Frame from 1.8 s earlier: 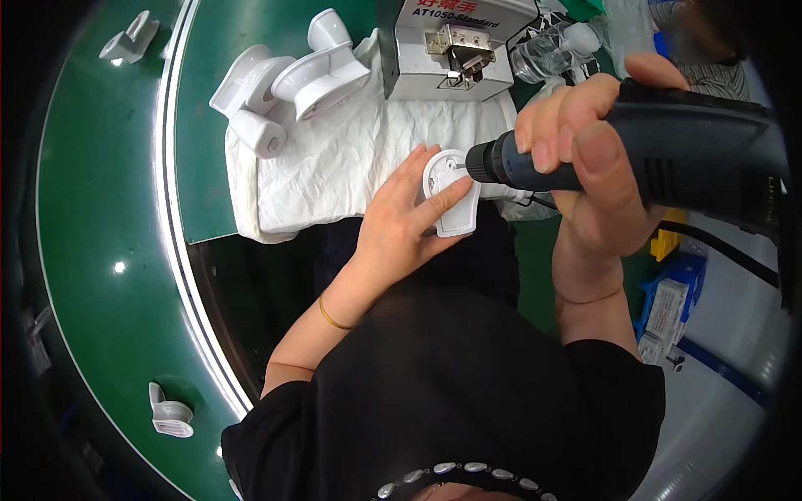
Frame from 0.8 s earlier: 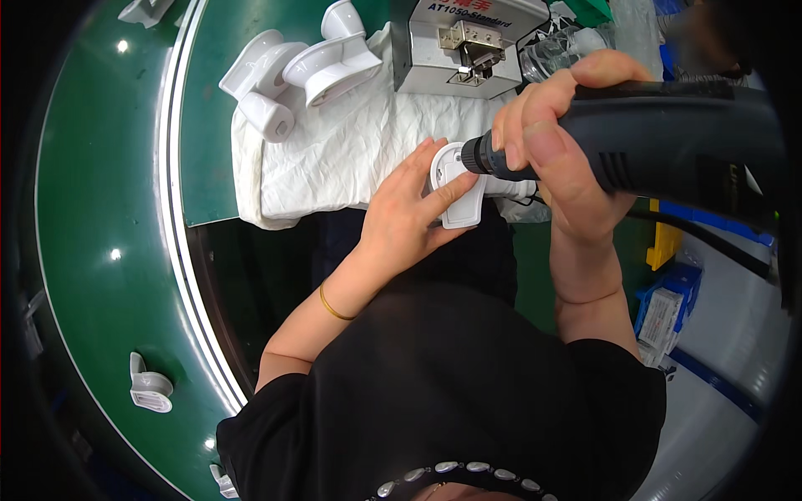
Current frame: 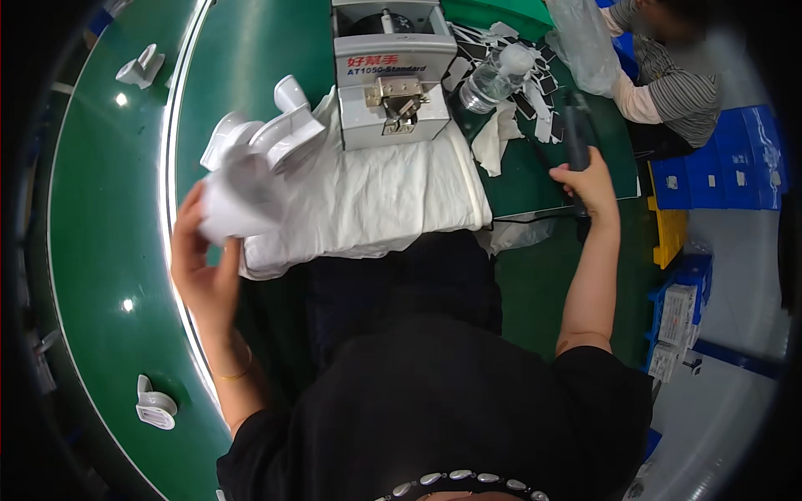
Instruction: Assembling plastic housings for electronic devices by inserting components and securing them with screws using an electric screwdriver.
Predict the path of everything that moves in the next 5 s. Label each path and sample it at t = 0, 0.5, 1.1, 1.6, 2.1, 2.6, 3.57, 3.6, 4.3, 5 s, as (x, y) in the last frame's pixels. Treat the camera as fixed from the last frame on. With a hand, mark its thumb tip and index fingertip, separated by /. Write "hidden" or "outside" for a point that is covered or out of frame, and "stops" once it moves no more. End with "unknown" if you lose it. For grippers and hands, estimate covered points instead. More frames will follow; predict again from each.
black electric screwdriver: (578, 140) (585, 132) (596, 142) (589, 136) (603, 150) (610, 155) stops
white toilet-shaped plastic housing: (241, 198) (104, 240) (147, 391) (147, 391) (108, 190) (121, 188) stops
white toilet-shaped plastic housing: (140, 66) (140, 66) (143, 167) (139, 50) stops
white toilet-shaped plastic housing: (155, 403) (155, 403) (155, 403) (155, 403) (155, 403) (141, 390) (408, 254) (407, 251) (417, 234) (423, 233)
white plastic battery cover: hidden hidden hidden hidden hidden (545, 118) (460, 210) (460, 211) (441, 247) (431, 278)
left hand: (230, 229)/(204, 200) (117, 250)/(110, 240) (159, 177)/(151, 183) (152, 252)/(117, 230) (121, 193)/(97, 188) (141, 377)/(123, 374) (407, 280)/(388, 203) (411, 272)/(377, 192) (441, 282)/(396, 188) (424, 267)/(372, 173)
right hand: (554, 171)/(570, 152) (546, 159)/(563, 143) (581, 120)/(587, 117) (583, 110)/(584, 108) (565, 110)/(579, 97) (535, 129)/(549, 132) (479, 203)/(462, 160) (472, 211)/(453, 170) (460, 223)/(456, 187) (443, 255)/(447, 159)

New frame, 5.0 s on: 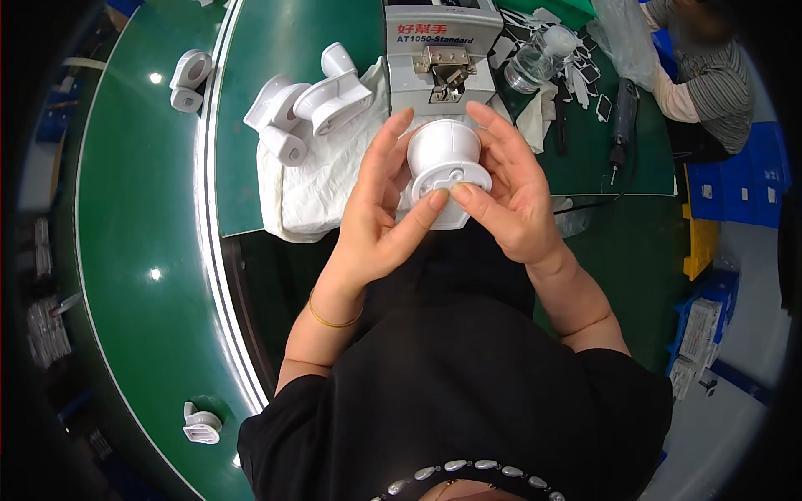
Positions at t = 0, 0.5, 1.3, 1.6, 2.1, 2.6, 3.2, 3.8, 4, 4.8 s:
black electric screwdriver: (623, 123) (623, 123) (589, 6) outside outside outside (540, 0) outside outside outside
white toilet-shaped plastic housing: (189, 80) (189, 80) (189, 80) (189, 80) (189, 80) (189, 80) (200, 23) (193, 9) (181, 36) (158, 44)
white toilet-shaped plastic housing: (446, 173) (448, 179) (457, 190) (460, 190) (440, 168) (369, 129) (362, 128) (362, 128) (362, 128) (371, 137)
white plastic battery cover: (447, 207) (450, 185) (459, 199) (461, 198) (441, 174) (369, 120) (362, 119) (362, 119) (362, 119) (370, 124)
left hand: (443, 200)/(402, 112) (463, 229)/(438, 134) (461, 232)/(473, 178) (463, 228)/(474, 176) (451, 209)/(434, 131) (382, 175)/(338, 111) (210, 34)/(201, 46) (188, 24)/(182, 15) (169, 47)/(168, 56) (392, 182)/(343, 113)
right hand: (462, 191)/(474, 107) (572, 107)/(580, 85) outside outside outside outside outside outside outside outside

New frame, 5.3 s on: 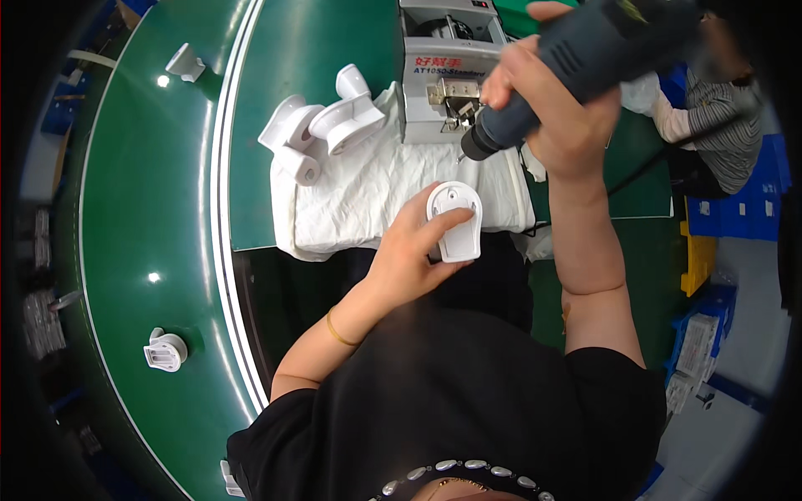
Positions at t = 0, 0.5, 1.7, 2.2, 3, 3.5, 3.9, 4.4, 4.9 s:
black electric screwdriver: (570, 69) (574, 158) (511, 112) (541, 60) (612, 163) (626, 130) stops
white toilet-shaped plastic housing: (454, 222) (454, 222) (452, 217) (457, 211) (177, 143) (147, 176) stops
white toilet-shaped plastic housing: (164, 351) (164, 351) (164, 351) (164, 351) (164, 351) (164, 351) (151, 329) (170, 306) (410, 219)
left hand: (460, 261)/(470, 212) (454, 258)/(472, 214) (456, 255)/(470, 209) (455, 252)/(472, 204) (203, 167)/(174, 168) (142, 233)/(110, 233) (153, 340)/(135, 319) (173, 298)/(164, 298) (380, 191)/(396, 165)
right hand: (502, 62)/(506, 68) (502, 150)/(535, 85) (469, 145)/(478, 118) (472, 117)/(484, 62) (608, 129)/(608, 131) (584, 123)/(587, 106) (577, 126)/(580, 113) (592, 126)/(594, 116) (543, 152)/(553, 143)

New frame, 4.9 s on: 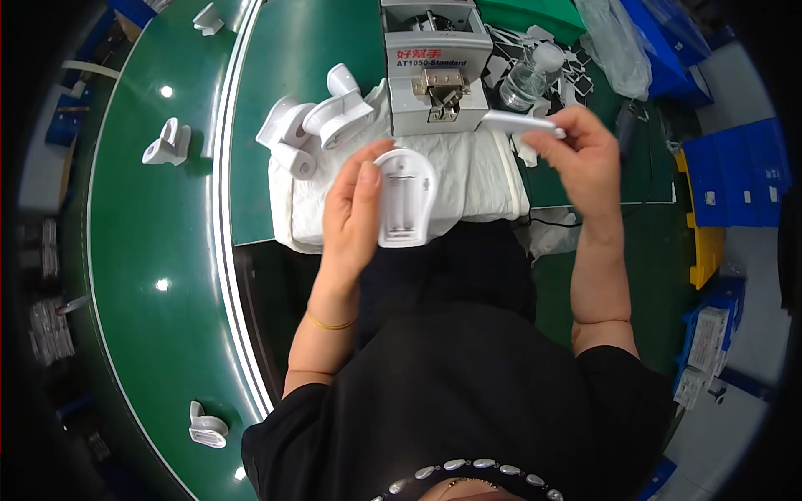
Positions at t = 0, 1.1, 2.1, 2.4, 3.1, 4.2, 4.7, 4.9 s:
black electric screwdriver: (624, 132) (624, 132) (614, 150) (489, 84) (338, 169) (347, 230) (614, 138) (619, 144)
white toilet-shaped plastic housing: (403, 197) (435, 223) (413, 235) (412, 239) (405, 230) (398, 231) (395, 236) (380, 253)
white plastic battery cover: (521, 123) (439, 240) (421, 233) (421, 240) (424, 235) (428, 234) (420, 223) hidden
left hand: (372, 163)/(391, 144) (436, 229)/(420, 166) (427, 258)/(427, 208) (417, 261)/(434, 227) (433, 259)/(433, 220) (435, 258)/(435, 220) (416, 260)/(441, 249) (358, 242)/(372, 222)
right hand: (530, 136)/(539, 128) (447, 220)/(458, 144) (627, 129)/(620, 109) (472, 43)/(495, 22) (400, 110)/(405, 62) (397, 196)/(403, 146) (614, 92)/(627, 92) (607, 120)/(615, 123)

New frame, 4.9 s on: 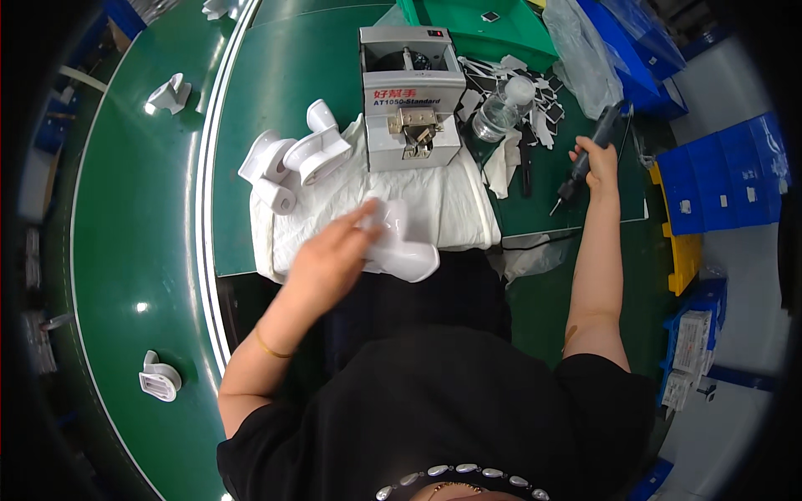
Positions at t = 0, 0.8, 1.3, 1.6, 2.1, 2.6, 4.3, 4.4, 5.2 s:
black electric screwdriver: (591, 150) (579, 158) (575, 156) (572, 155) (572, 155) (572, 155) (572, 155) (577, 153) (471, 16)
white toilet-shaped plastic housing: (399, 242) (149, 186) stops
white toilet-shaped plastic housing: (159, 378) (159, 378) (133, 349) (167, 232) (442, 226) (408, 202) (451, 226) (439, 229) (436, 246)
white plastic battery cover: hidden hidden (535, 127) (589, 111) (440, 154) (468, 159) (459, 223) (445, 228) (439, 247)
left hand: (355, 259)/(372, 234) (142, 321)/(114, 304) (150, 353)/(116, 355) (219, 272)/(164, 223) (409, 242)/(439, 215) (454, 235)/(375, 155) (476, 265)/(426, 160) (468, 270)/(412, 173) (446, 274)/(440, 215)
right hand: (576, 136)/(584, 138) (567, 139)/(578, 131) (532, 140)/(548, 131) (582, 119)/(581, 116) (451, 163)/(448, 152) (474, 168)/(471, 143) (517, 151)/(516, 126) (568, 136)/(591, 124) (448, 22)/outside

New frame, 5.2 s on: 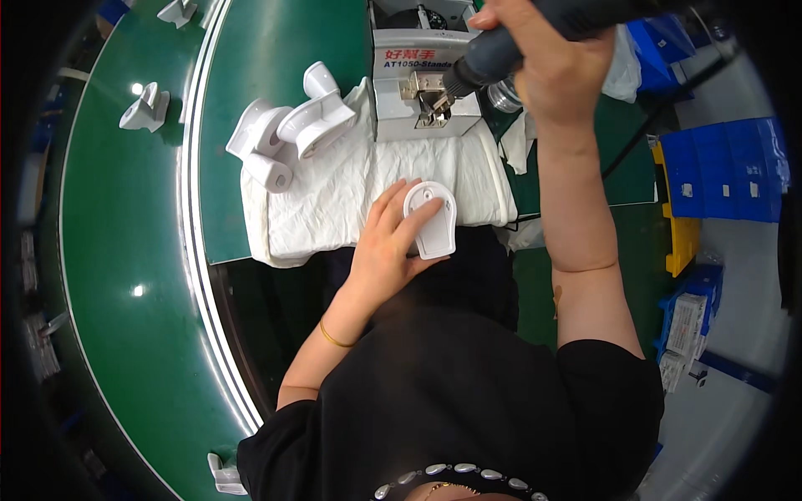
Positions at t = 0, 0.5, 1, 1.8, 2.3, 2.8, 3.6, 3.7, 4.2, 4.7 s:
black electric screwdriver: (533, 35) (426, 36) (512, 120) (496, 141) (601, 115) (590, 129) (588, 171) stops
small white wiping cloth: (516, 143) (516, 143) (516, 143) (516, 143) (516, 143) (516, 143) (580, 82) (566, 73) (555, 79) (420, 216)
right hand: outside outside (473, 132)/(495, 53) (441, 158)/(455, 112) (591, 87)/(595, 92) (591, 108)/(597, 115) (586, 71)/(586, 55) (571, 64)/(567, 52) (568, 63)/(558, 47) (442, 205)/(417, 193)

